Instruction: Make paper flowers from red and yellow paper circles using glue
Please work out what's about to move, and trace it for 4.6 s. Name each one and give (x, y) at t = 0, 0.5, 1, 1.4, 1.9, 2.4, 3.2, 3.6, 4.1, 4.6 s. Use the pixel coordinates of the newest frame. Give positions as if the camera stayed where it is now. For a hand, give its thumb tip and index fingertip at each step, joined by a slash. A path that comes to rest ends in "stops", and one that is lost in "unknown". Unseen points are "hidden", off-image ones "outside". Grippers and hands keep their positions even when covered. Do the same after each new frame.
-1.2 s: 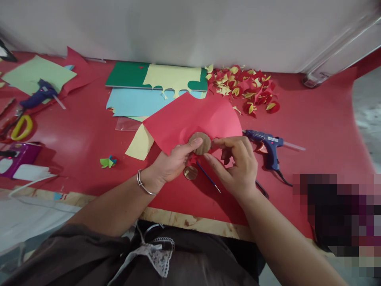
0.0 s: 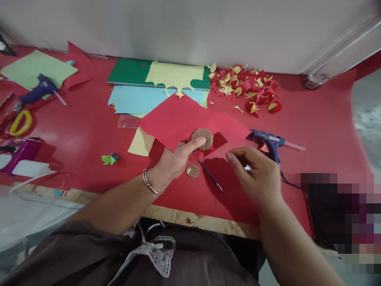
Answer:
red paper sheet: (189, 123) (187, 121) (191, 122) (188, 121) (207, 120) (200, 114) (190, 121) (189, 121) (188, 121) (192, 116)
large cardboard disc: (202, 139) (200, 137) (199, 138) (203, 130) (218, 133) (212, 129) (209, 129) stops
black thread snips: (255, 179) (251, 177) (233, 180) (231, 167) (235, 145) (227, 137) (224, 135) (223, 136) (221, 135) (230, 160)
left hand: (207, 135)/(202, 136) (204, 133)/(201, 131) (206, 135)/(205, 135) (210, 126)/(205, 127) (224, 127)/(219, 133) (217, 125)/(211, 126) (212, 126)/(210, 130) (213, 125)/(209, 130) (213, 127)/(208, 130) (213, 124)/(202, 120)
right hand: (228, 155)/(228, 160) (249, 181)/(252, 182) (235, 180)/(240, 189) (229, 172)/(226, 162) (231, 157)/(227, 154) (226, 151)/(224, 152) (225, 148)/(221, 153) (225, 148)/(222, 154) (223, 147)/(220, 155) (231, 167)/(227, 165)

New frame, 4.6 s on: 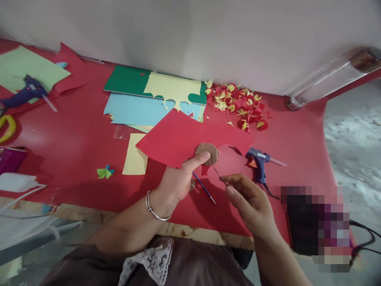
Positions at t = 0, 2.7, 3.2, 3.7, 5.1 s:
red paper sheet: (192, 139) hidden (193, 141) hidden (216, 145)
large cardboard disc: (207, 153) hidden (210, 159) hidden (213, 167)
black thread snips: (225, 182) (220, 178) (219, 180) (234, 176) (234, 176)
right hand: (225, 185)/(221, 181) (219, 181)/(216, 178) (219, 183)/(216, 181) (234, 180)/(229, 176) (234, 179)/(227, 174)

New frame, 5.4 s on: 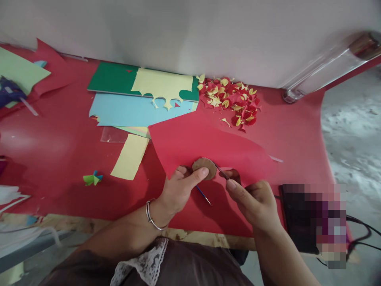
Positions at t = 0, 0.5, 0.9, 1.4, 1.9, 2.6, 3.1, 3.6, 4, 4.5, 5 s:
red paper sheet: (207, 145) (210, 146) (216, 149) (205, 140) (204, 142) (205, 142) (208, 145) (211, 146) (213, 147) (213, 148) (215, 144)
large cardboard disc: (204, 168) (207, 169) (209, 172) (199, 163) (203, 168) (204, 170) (208, 172) (210, 175) (210, 176) (211, 178) (211, 174)
black thread snips: (225, 176) (226, 177) (229, 178) (237, 208) (230, 180) (230, 177) (230, 176) (230, 176) (232, 177) (233, 176) (233, 174)
left hand: (209, 167)/(209, 176) (214, 169)/(209, 178) (216, 171)/(214, 175) (207, 164)/(186, 171) (212, 171)/(188, 175) (213, 169)/(190, 173) (218, 171)/(196, 175) (219, 177)/(202, 175) (221, 181)/(206, 178) (217, 181)/(209, 165) (217, 178)/(207, 157)
right hand: (226, 180)/(220, 175) (228, 179)/(226, 175) (229, 180)/(229, 172) (240, 213)/(231, 209) (235, 183)/(226, 184) (231, 177)/(224, 180) (234, 176)/(226, 180) (232, 176)/(227, 181) (233, 179)/(227, 181) (234, 177)/(228, 180) (233, 176)/(226, 176)

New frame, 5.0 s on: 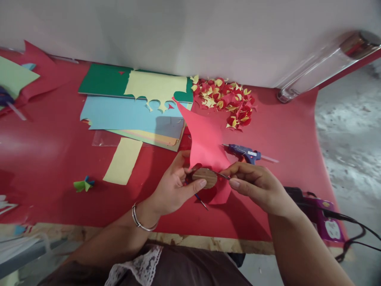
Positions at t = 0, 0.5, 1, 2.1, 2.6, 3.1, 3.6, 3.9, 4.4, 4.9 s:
red paper sheet: (208, 147) (210, 150) (211, 150) (213, 155) (211, 156) (215, 160) (208, 158) stops
large cardboard disc: (204, 178) (204, 177) (202, 177) (200, 178) (199, 180) (193, 169) (193, 171) (197, 175) (203, 179) (200, 175)
black thread snips: (226, 177) (225, 176) (224, 175) (221, 175) (220, 175) (225, 170) (219, 176) (219, 179) (218, 181) (225, 183)
left hand: (210, 182)/(200, 160) (210, 180)/(205, 175) (207, 180)/(198, 156) (202, 182)/(199, 155) (201, 183)/(202, 155) (199, 171)/(189, 148) (199, 171)/(183, 152) (201, 176)/(189, 158) (205, 182)/(199, 163) (206, 175)/(201, 162)
right hand: (227, 179)/(220, 179) (225, 178)/(220, 179) (224, 177)/(220, 179) (222, 179)/(218, 180) (220, 180)/(217, 180) (226, 175)/(220, 173) (217, 181)/(214, 174) (217, 185)/(214, 177) (217, 187)/(214, 182) (222, 188)/(218, 179)

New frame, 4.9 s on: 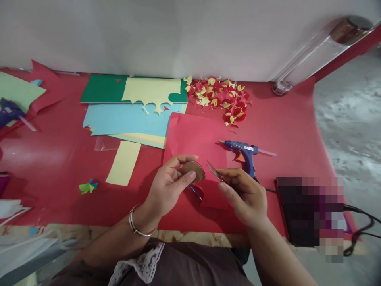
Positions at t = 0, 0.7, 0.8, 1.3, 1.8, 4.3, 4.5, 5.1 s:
red paper sheet: (196, 153) (196, 153) (196, 153) (196, 153) (196, 153) (97, 72) (120, 83) (112, 98)
large cardboard disc: (193, 172) (196, 173) (196, 173) (196, 174) (197, 174) (186, 200) stops
black thread snips: (220, 178) (214, 180) (214, 180) (214, 181) (215, 180) (247, 195) stops
yellow paper sheet with circular cutouts: (152, 91) (152, 91) (152, 91) (152, 91) (152, 91) (152, 91) (152, 91) (174, 97)
left hand: (199, 171)/(195, 159) (201, 173)/(193, 165) (201, 173)/(193, 165) (200, 174)/(193, 165) (201, 174)/(194, 165) (95, 65)/(102, 81) (144, 88)/(139, 85) (158, 97)/(158, 96)
right hand: (216, 183)/(213, 175) (211, 186)/(209, 178) (212, 186)/(209, 178) (213, 187)/(211, 179) (213, 184)/(211, 179) (238, 193)/(246, 184) stops

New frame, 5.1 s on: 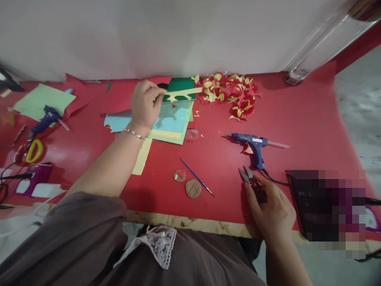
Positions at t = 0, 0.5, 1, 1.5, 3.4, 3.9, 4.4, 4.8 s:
small cardboard disc: (179, 176) (179, 176) (179, 176) (202, 169) (234, 157) (227, 157) (222, 158) (218, 159)
black thread snips: (253, 184) (246, 181) (240, 188) stops
yellow paper sheet with circular cutouts: (180, 94) (198, 142) (173, 132) (182, 130) (197, 131) (192, 135) stops
left hand: (166, 95)/(167, 94) (188, 134)/(196, 137) (190, 133)/(156, 103) (181, 132)/(158, 103) (191, 133)/(181, 143) (190, 132)/(184, 140) (205, 156)/(198, 151) (212, 151)/(214, 155)
right hand: (246, 184)/(255, 178) (245, 185)/(254, 175) (183, 180)/(184, 174) (204, 167)/(207, 168) (239, 156)/(241, 154) (234, 157)/(236, 157) (228, 157)/(230, 157) (223, 157)/(225, 157)

